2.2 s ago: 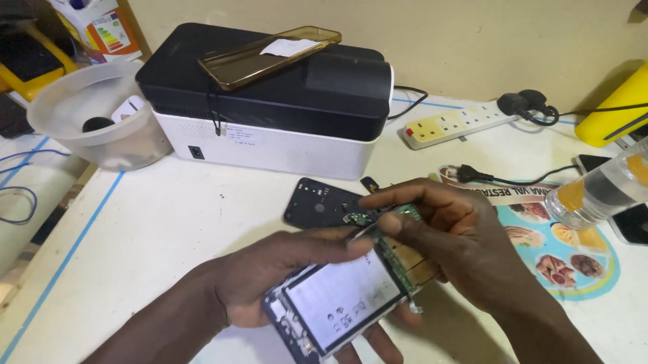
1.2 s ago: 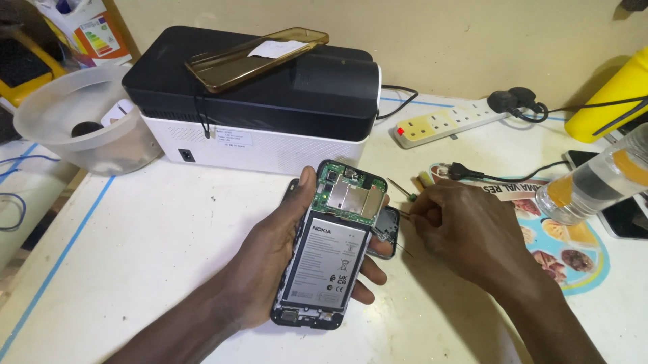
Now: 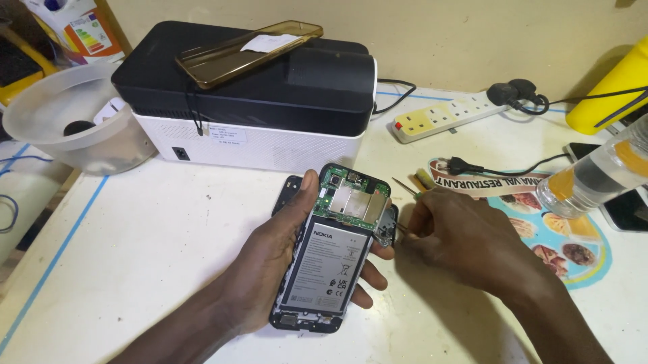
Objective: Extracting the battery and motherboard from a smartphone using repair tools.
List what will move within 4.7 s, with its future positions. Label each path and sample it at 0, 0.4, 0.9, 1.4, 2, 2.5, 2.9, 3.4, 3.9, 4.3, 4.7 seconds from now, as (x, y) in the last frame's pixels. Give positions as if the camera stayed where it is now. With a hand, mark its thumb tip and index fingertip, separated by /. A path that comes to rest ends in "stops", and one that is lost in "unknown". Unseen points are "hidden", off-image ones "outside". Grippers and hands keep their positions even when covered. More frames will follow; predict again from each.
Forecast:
opened Nokia phone body with battery: (328, 253) (327, 252) (328, 251) (333, 253) (340, 265) (333, 256) (334, 254) (338, 255) (336, 253) stops
green motherboard with metal shields: (352, 199) (351, 198) (351, 199) (354, 202) (363, 208) (349, 202) (351, 200) (353, 199) (353, 199) (348, 193) (349, 192)
small metal scalpel blade: (404, 230) (404, 230) (404, 239) (413, 214) (421, 161) hidden hidden hidden hidden hidden hidden
left hand: (308, 175)/(391, 217) (308, 173)/(391, 213) (327, 185)/(388, 247) (348, 229)/(390, 241) (355, 237)/(390, 237) (346, 233)/(385, 236) (348, 234)/(385, 230) (353, 234)/(390, 217) (354, 236)/(386, 218) (348, 231)/(383, 206) (345, 236)/(387, 210)
right hand: (410, 240)/(421, 244) (427, 237)/(416, 231) (414, 245)/(411, 244) (428, 223)/(428, 225) (438, 170)/(432, 146) (386, 227)/(417, 205) (377, 237)/(416, 229) (371, 232)/(409, 236) (361, 239)/(401, 237) (355, 246)/(387, 247) (357, 241)/(395, 246)

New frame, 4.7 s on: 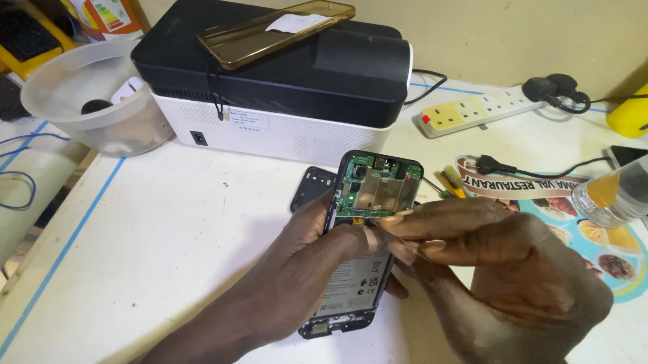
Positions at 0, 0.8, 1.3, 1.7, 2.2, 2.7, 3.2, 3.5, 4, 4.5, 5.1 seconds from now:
opened Nokia phone body with battery: (362, 251) (364, 252) (363, 256) (364, 261) (366, 265) (364, 269) (361, 270) (361, 271) (364, 270) (373, 307) (356, 278)
green motherboard with metal shields: (381, 189) (384, 197) (384, 195) (385, 197) (388, 199) (388, 203) (384, 206) (385, 206) (388, 210) (416, 261) (393, 210)
small metal scalpel blade: (400, 240) (401, 241) (391, 250) (392, 252) (391, 252) (389, 252) (386, 253) (387, 252) (429, 220) (423, 220) (484, 169)
left hand: (377, 237)/(419, 210) (377, 239)/(416, 218) (399, 229)/(428, 226) (392, 235)/(432, 229) (396, 233)/(423, 225) (375, 240)/(411, 230) (376, 242)/(415, 238) (388, 247)/(406, 248) (389, 251)/(418, 241) (414, 290)/(441, 236) (397, 249)/(416, 221)
right hand: (389, 243)/(434, 252) (395, 248)/(436, 251) (395, 242)/(405, 266) (415, 240)/(406, 259) (412, 258)/(417, 283) (400, 263)/(408, 278) (391, 277)/(400, 271) (396, 282)/(399, 278) (432, 214)/(473, 224) (443, 222)/(453, 207) (513, 165)/(513, 152)

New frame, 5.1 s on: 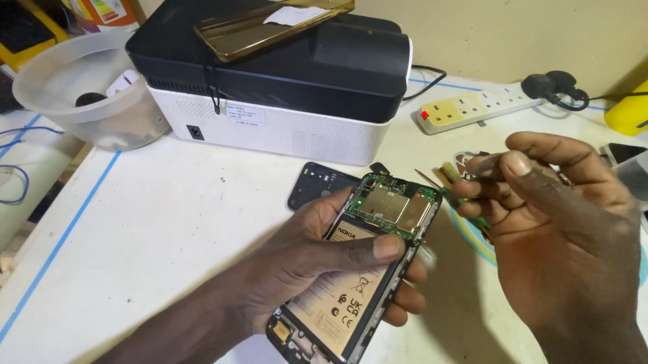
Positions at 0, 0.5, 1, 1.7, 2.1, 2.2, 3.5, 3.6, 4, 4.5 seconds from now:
opened Nokia phone body with battery: (354, 275) (360, 302) (347, 185) (305, 166) (298, 164) (297, 164) (303, 171) (305, 170) (305, 171) (306, 177)
green motherboard with metal shields: (393, 206) (412, 253) (405, 197) (351, 213) (345, 212) (345, 213) (349, 223) (351, 222) (349, 222) (351, 227)
small metal scalpel blade: (485, 166) (451, 211) (437, 178) (402, 197) (396, 205) (394, 207) (392, 204) (395, 203) (393, 204) (390, 205)
left hand: (396, 246)/(415, 218) (391, 307)/(430, 223) (327, 176)/(317, 166) (346, 172)/(346, 136) (340, 168)/(341, 133) (341, 171)/(342, 134) (348, 181)/(348, 141) (347, 180)/(351, 139) (347, 178)/(353, 141) (352, 185)/(351, 145)
right hand: (515, 161)/(514, 148) (437, 225)/(447, 207) (460, 176)/(463, 168) (407, 206)/(435, 211) (402, 214)/(426, 221) (399, 218)/(424, 222) (404, 210)/(418, 205) (408, 208)/(422, 206) (410, 207)/(419, 208) (399, 214)/(421, 221)

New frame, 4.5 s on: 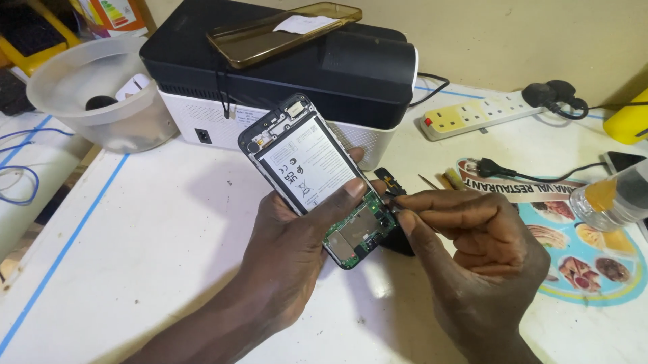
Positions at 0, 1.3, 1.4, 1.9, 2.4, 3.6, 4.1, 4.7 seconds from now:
opened Nokia phone body with battery: (315, 180) (325, 187) (327, 189) (335, 189) (333, 184) (300, 162) (301, 162) (298, 176)
green motherboard with metal shields: (358, 230) (364, 242) (365, 243) (377, 246) (368, 239) (346, 208) stops
small metal scalpel blade: (397, 208) (396, 208) (393, 210) (399, 210) (398, 206) (355, 250) (353, 250) (344, 270)
left hand: (361, 188)/(358, 149) (366, 192)/(369, 160) (366, 194)/(368, 165) (374, 204)/(382, 167) (374, 196)/(386, 181) (333, 162)/(341, 125) (337, 163)/(346, 126) (328, 161)/(330, 147)
right hand: (406, 217)/(427, 224) (395, 218)/(418, 227) (395, 218)/(418, 227) (398, 219)/(420, 229) (405, 215)/(425, 218) (355, 264)/(374, 272) (348, 263)/(369, 272) (337, 262)/(366, 303)

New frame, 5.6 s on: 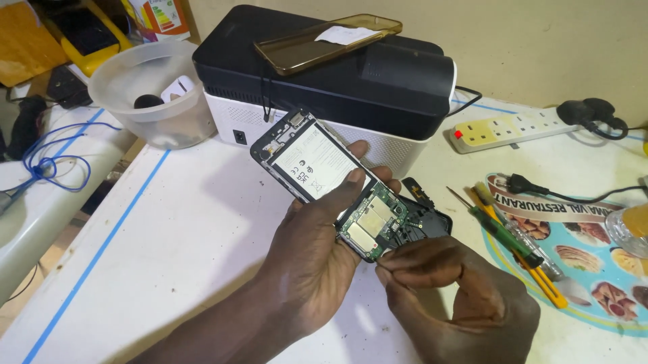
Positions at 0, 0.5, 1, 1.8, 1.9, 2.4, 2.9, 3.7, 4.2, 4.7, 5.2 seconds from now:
opened Nokia phone body with battery: (328, 183) (333, 201) (318, 183) (387, 193) (367, 190) (355, 185) (320, 171) (331, 182) stops
green motherboard with metal shields: (373, 221) (380, 224) (364, 218) (367, 237) (367, 239) (369, 250) (458, 201) (438, 198) (421, 208) (418, 204) (448, 208)
small metal scalpel blade: (380, 263) (392, 268) (412, 246) hidden hidden hidden hidden hidden hidden (462, 198) (501, 248)
left hand: (361, 174)/(361, 147) (358, 185)/(357, 176) (353, 182)/(348, 156) (418, 207)/(431, 167) (406, 200)/(419, 169) (398, 192)/(410, 160) (339, 153)/(361, 133) (383, 178)/(378, 160) (393, 204)/(385, 166) (390, 200)/(380, 161) (384, 185)/(380, 163)
right hand: (378, 270)/(398, 280) (390, 271)/(405, 294) (422, 244)/(446, 239) (375, 275)/(370, 258) (375, 268)/(363, 260) (387, 264)/(379, 264) (481, 224)/(493, 224) (455, 215)/(463, 223) (434, 228)/(448, 250) (481, 198)/(462, 208) (487, 209)/(479, 215)

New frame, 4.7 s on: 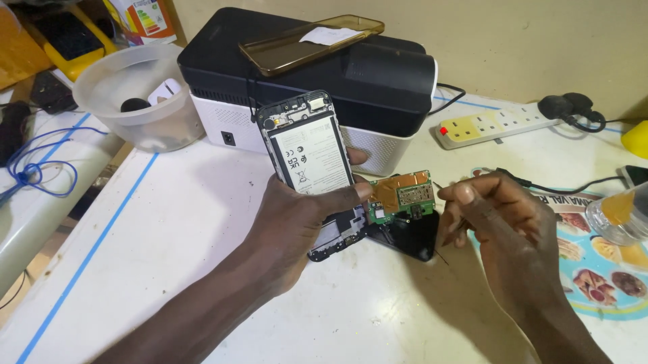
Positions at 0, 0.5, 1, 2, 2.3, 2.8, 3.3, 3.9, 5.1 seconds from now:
opened Nokia phone body with battery: (314, 175) (314, 176) (313, 176) (334, 180) (364, 193) (391, 288) (387, 282) (379, 242) (358, 231)
green motherboard with metal shields: (400, 197) (432, 202) (415, 225) stops
small metal scalpel blade: (443, 190) (484, 238) (455, 241) hidden hidden hidden hidden hidden (457, 234)
left hand: (372, 193)/(363, 156) (366, 179)/(363, 158) (357, 169)/(361, 156) (348, 149)/(378, 137) (331, 138)/(362, 161) (400, 294)/(410, 259) (415, 301)/(407, 249) (416, 239)/(403, 205) (386, 202)/(384, 185)
right hand: (461, 190)/(444, 201) (469, 201)/(462, 208) (442, 215)/(438, 210) (404, 219)/(390, 212) (447, 199)/(430, 192) (435, 215)/(418, 210) (430, 210)/(418, 208) (446, 200)/(429, 223) (505, 206)/(506, 205)

